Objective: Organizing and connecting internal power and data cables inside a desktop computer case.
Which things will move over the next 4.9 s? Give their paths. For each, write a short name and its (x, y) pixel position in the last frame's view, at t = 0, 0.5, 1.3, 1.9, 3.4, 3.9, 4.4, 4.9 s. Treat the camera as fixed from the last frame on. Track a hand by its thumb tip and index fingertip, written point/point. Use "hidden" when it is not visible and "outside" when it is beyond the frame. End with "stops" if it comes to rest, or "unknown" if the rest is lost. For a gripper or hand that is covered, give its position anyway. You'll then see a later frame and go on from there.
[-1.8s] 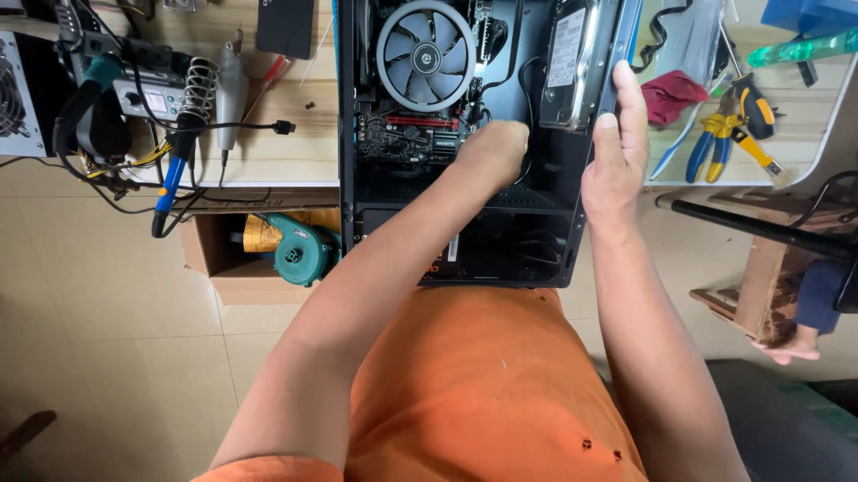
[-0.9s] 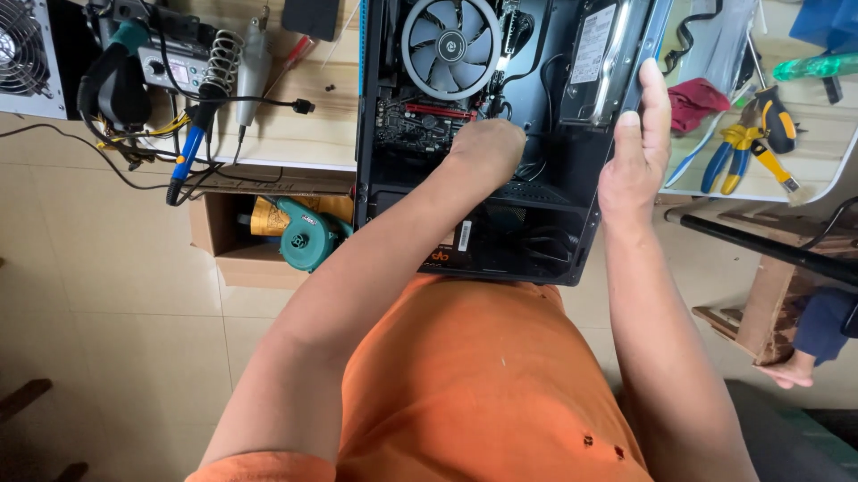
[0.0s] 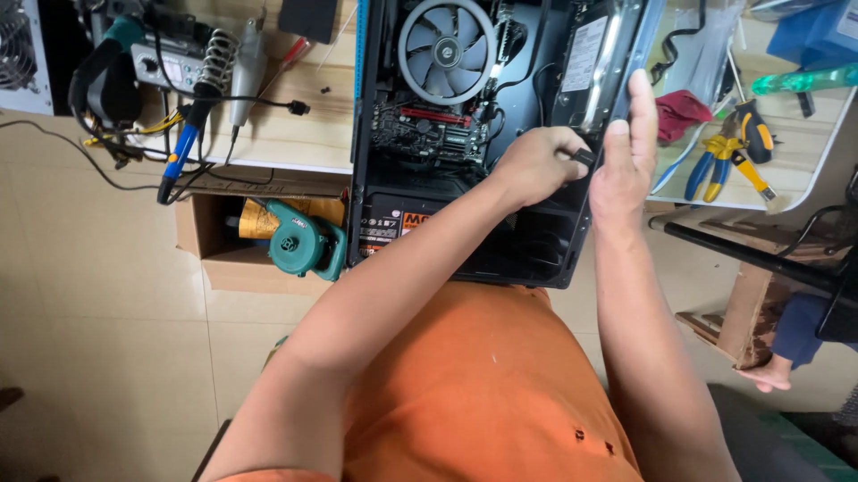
thin black SATA data cable: (576, 158) (582, 179) (570, 166) (558, 188) (564, 177) (564, 149) stops
left hand: (582, 171)/(590, 164) (568, 183)/(575, 172) (564, 170)/(560, 157) (571, 175)/(570, 175) (586, 159)/(581, 155) (589, 160)/(574, 160) (591, 157)/(569, 175) (586, 154)/(567, 174)
right hand: (621, 121)/(642, 80) (572, 183)/(585, 176) (564, 183)/(570, 178) (565, 201)/(563, 180) (554, 232)/(567, 205) (609, 170)/(604, 157) (602, 45)/outside (601, 45)/outside

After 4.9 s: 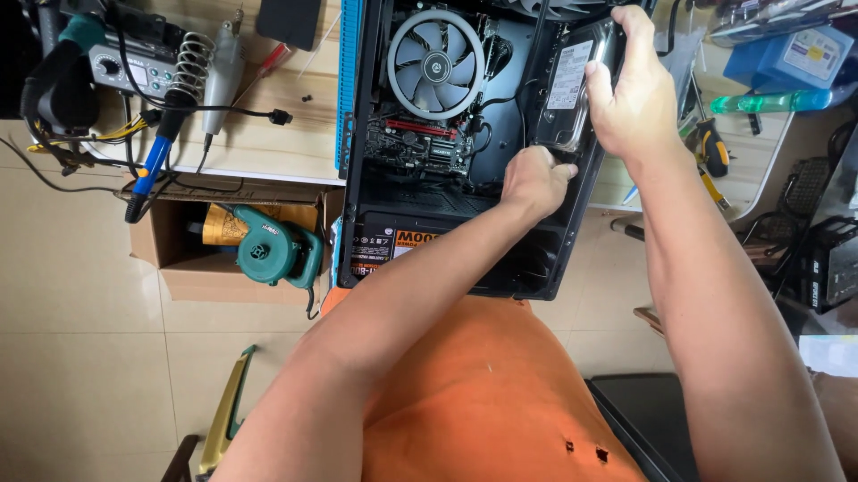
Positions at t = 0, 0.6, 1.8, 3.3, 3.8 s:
thin black SATA data cable: (558, 157) (559, 157) (558, 158) hidden (513, 186)
flat black SATA power cable: (519, 99) (519, 99) (519, 99) (630, 154) (623, 153)
left hand: (573, 167)/(556, 186) (575, 167)/(546, 180) (578, 170)/(556, 185) (551, 114)/(548, 120) (509, 63)/(530, 77)
right hand: (596, 66)/(617, 15) (601, 67)/(621, 11) (602, 63)/(618, 19) (676, 195)/(675, 217) (593, 276)/(583, 265)

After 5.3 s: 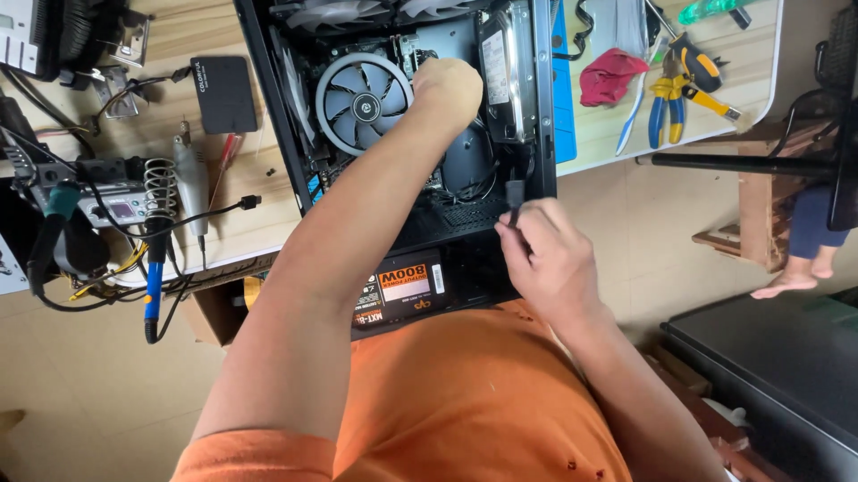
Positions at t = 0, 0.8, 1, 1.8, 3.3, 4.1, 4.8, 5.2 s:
flat black SATA power cable: (507, 181) (510, 165) (514, 161) (489, 131) (488, 138) (476, 121) (469, 105) (464, 113)
left hand: (448, 113)/(456, 117) (450, 100)/(466, 99) (447, 94)/(462, 96) (519, 161)/(520, 155) (516, 186)/(524, 179) (508, 177)/(502, 161) (493, 145)/(495, 144) (496, 163)/(515, 169)
right hand: (507, 222)/(511, 229) (516, 194)/(522, 200) (511, 190)/(517, 191) (511, 186)/(516, 182) (534, 203)/(528, 188) (531, 204)/(523, 181) (525, 206)/(512, 188) (523, 214)/(520, 188)

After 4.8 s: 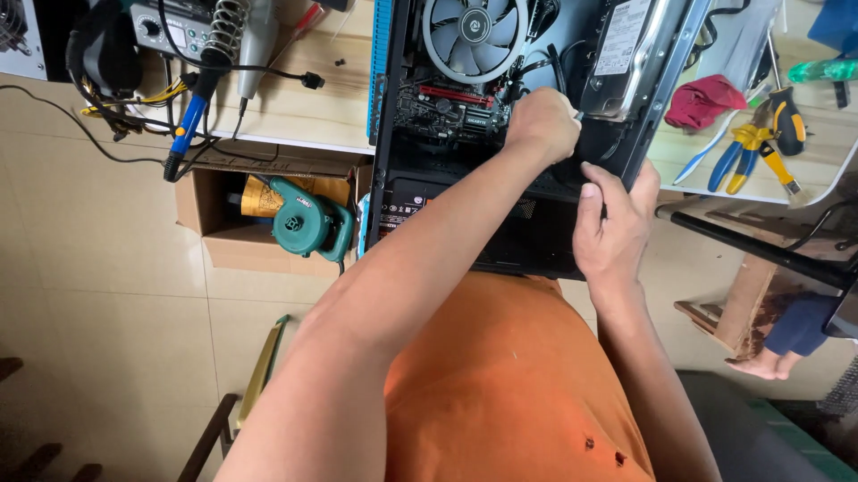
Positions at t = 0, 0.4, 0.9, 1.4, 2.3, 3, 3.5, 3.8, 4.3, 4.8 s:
flat black SATA power cable: (559, 74) (556, 76) (560, 77) (561, 78) (565, 76) (566, 75) (565, 74) (564, 57) (571, 75) (571, 75)
left hand: (569, 122)/(568, 124) (568, 140)/(585, 152) (603, 136)/(598, 145) (599, 143)/(600, 145) (601, 148)/(602, 147) (598, 141)/(591, 141) (601, 141)/(596, 143) (579, 133)/(574, 142) (495, 41)/(517, 29) (516, 33)/(536, 22)

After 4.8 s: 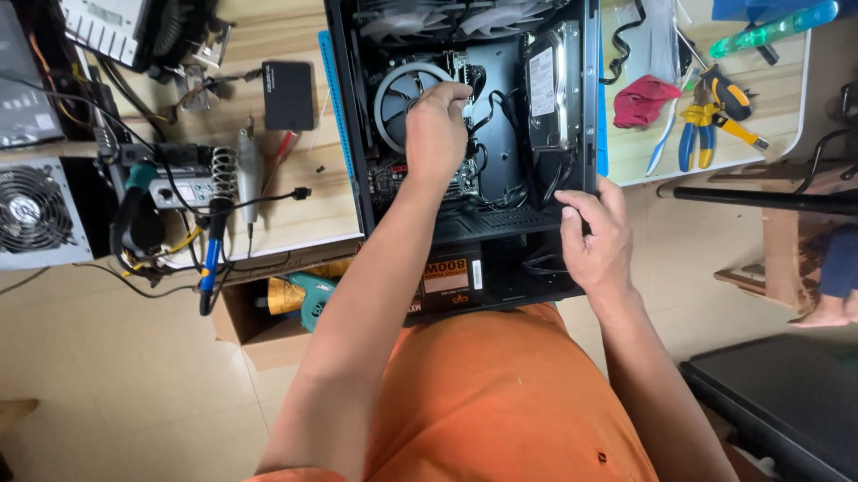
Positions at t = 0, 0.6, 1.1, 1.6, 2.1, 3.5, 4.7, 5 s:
flat black SATA power cable: (509, 120) (503, 111) (507, 114) (497, 111) (494, 120) (486, 114) (515, 105) (511, 115)
left hand: (455, 105)/(469, 91) (486, 132)/(495, 112) (486, 145)/(506, 125) (483, 145)/(505, 145) (553, 133)/(537, 150) (500, 73)/(522, 99) (484, 93)/(497, 97) (479, 104)/(494, 89)

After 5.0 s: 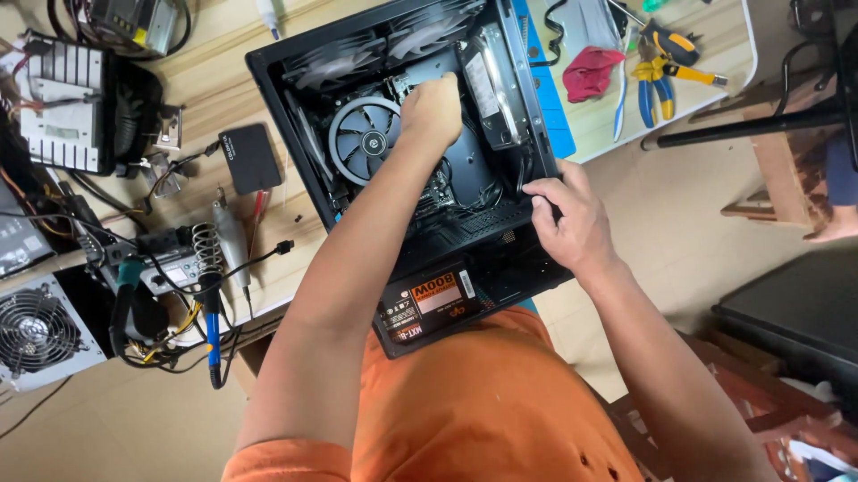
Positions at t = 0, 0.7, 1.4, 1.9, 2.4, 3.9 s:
flat black SATA power cable: (469, 120) (479, 137) (480, 136) (485, 150) (483, 143) (464, 118)
left hand: (437, 117)/(447, 99) (450, 128)/(474, 134) (470, 128)/(466, 123) (469, 148)/(464, 138) (455, 117)/(465, 117) (452, 158)/(456, 167)
right hand: (540, 200)/(527, 188) (541, 199)/(528, 187) (543, 199)/(530, 187) (545, 200)/(530, 187) (544, 200)/(530, 187) (506, 222)/(492, 208)

